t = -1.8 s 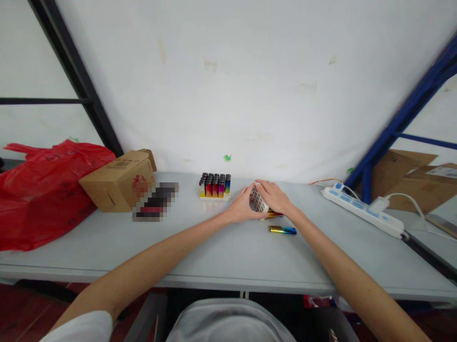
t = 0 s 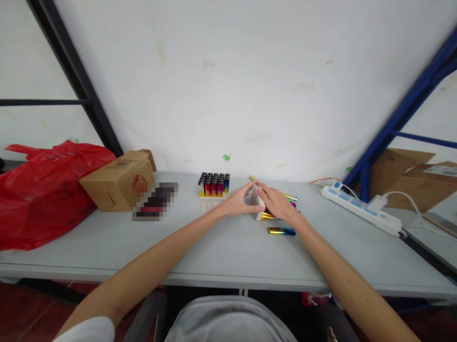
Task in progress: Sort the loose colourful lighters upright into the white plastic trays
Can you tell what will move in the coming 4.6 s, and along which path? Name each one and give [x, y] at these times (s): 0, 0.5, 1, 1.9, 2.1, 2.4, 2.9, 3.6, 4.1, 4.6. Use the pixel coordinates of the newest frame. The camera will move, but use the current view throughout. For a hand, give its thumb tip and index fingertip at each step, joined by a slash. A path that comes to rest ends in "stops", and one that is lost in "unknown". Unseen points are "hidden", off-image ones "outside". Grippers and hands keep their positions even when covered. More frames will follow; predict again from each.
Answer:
white plastic tray: [258, 202] [257, 202] [258, 202] [250, 203] [242, 199] [243, 188] [248, 181] hidden hidden hidden
white plastic tray: [213, 198] [213, 198] [213, 198] [213, 198] [213, 198] [213, 198] [213, 198] [219, 196] [222, 198] [241, 196]
bunch of colourful lighters: [278, 209] [276, 207] [287, 207] [291, 210] [290, 209] [289, 214] stops
bunch of colourful lighters: [214, 184] [214, 184] [214, 184] [214, 184] [214, 184] [214, 184] [214, 184] [216, 184] [226, 188] [253, 196]
left hand: [265, 212]/[262, 181] [263, 219]/[262, 185] [265, 218]/[261, 184] [255, 217]/[258, 190] [247, 215]/[253, 187] [252, 202]/[247, 180] [262, 183]/[249, 170] [216, 191]/[218, 189] [227, 207]/[212, 182] unknown
right hand: [258, 191]/[254, 185] [269, 189]/[270, 198] [261, 197]/[256, 195] [260, 204]/[255, 202] [261, 199]/[256, 196] [250, 184]/[248, 180] [275, 191]/[274, 192] [218, 173]/[220, 162] [212, 176]/[227, 177] [248, 179]/[253, 183]

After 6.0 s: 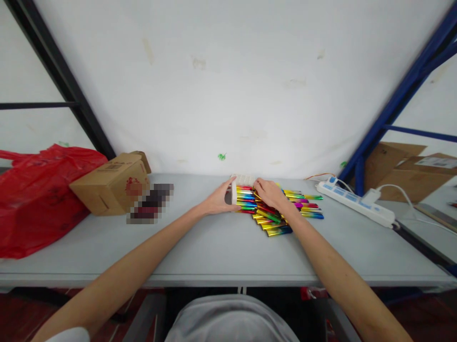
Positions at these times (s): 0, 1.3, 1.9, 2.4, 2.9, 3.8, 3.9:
white plastic tray: [246, 181] [246, 181] [246, 181] [246, 181] [246, 181] [214, 189] hidden
white plastic tray: [233, 193] [233, 196] [229, 195] [213, 183] [217, 178] hidden hidden
left hand: [242, 209]/[238, 176] [243, 215]/[241, 183] [237, 211]/[236, 182] [222, 187]/[212, 172] [229, 183]/[229, 180] [210, 201]/[208, 201] unknown
right hand: [254, 183]/[254, 187] [241, 194]/[241, 193] [234, 199]/[236, 196] [259, 180]/[260, 181] [281, 186]/[282, 185] stops

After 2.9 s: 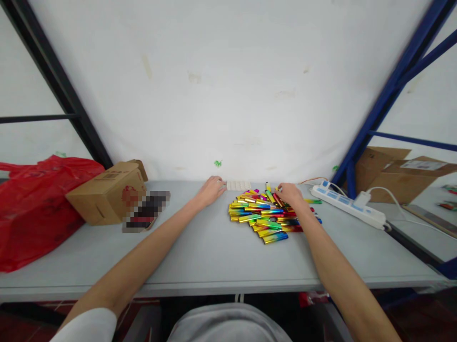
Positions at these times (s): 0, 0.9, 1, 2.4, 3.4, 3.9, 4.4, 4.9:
white plastic tray: [238, 185] [210, 196] hidden hidden [211, 211] [223, 214] [229, 209] [228, 210]
blue and gold lighter: hidden hidden hidden hidden [276, 192] [266, 183] [268, 183] [250, 178]
left hand: [226, 189]/[226, 186] [207, 207]/[205, 208] unknown
right hand: [277, 191]/[278, 190] [278, 192]/[278, 188] [278, 193]/[277, 191] [243, 206]/[237, 213] [277, 193]/[278, 191] [266, 183]/[265, 181] [270, 185]/[269, 182] [244, 176]/[248, 180]

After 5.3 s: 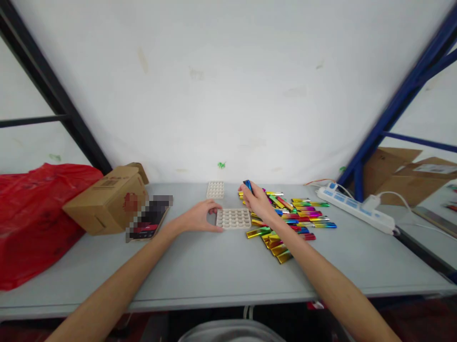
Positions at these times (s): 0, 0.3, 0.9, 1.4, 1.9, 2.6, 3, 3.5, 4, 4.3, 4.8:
blue and gold lighter: [246, 188] [240, 197] [235, 203] [226, 206] [217, 209] stops
blue and gold lighter: [286, 256] [286, 256] [286, 256] [286, 256] [286, 256] [288, 253] [286, 223] [239, 191] [241, 195] [241, 195] [228, 204]
right hand: [241, 184]/[239, 193] [230, 189]/[240, 205] [228, 196]/[235, 206] [223, 201]/[230, 208] [232, 202]/[235, 198] [298, 254]/[289, 249] [296, 220]/[293, 219] [235, 174]/[239, 189] [239, 187]/[243, 198] [239, 183]/[240, 199] [221, 197]/[233, 205]

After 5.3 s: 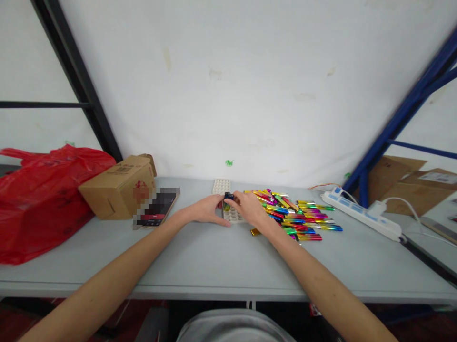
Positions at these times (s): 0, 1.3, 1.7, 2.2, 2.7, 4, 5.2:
blue and gold lighter: hidden [273, 181] [244, 189] [244, 196] [244, 201] [229, 204] [227, 206]
right hand: [222, 201]/[231, 204] [271, 178]/[272, 180] [238, 186]/[240, 191] [234, 193]/[245, 205] [236, 198]/[243, 208] [226, 205]/[232, 203] [278, 218]/[276, 214]

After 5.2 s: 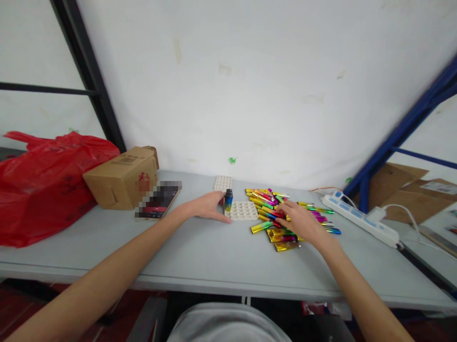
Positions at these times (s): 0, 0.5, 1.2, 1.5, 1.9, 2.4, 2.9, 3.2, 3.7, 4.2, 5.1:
red and gold lighter: [278, 215] [279, 214] [254, 178] [245, 194] [245, 198] [249, 198] [236, 205] [232, 206] stops
green and gold lighter: [262, 226] [262, 226] [262, 226] [262, 226] [262, 226] [262, 226] [262, 226] [262, 226] [262, 226] [256, 225] [257, 191]
right hand: [278, 218]/[276, 215] [275, 216]/[274, 215] [257, 171]/[255, 178] [242, 187]/[241, 192] [243, 183]/[244, 203] [247, 184]/[248, 203] [231, 196]/[238, 205] [229, 201]/[235, 207] [253, 198]/[255, 204] [261, 228]/[260, 224] [246, 189]/[250, 200]

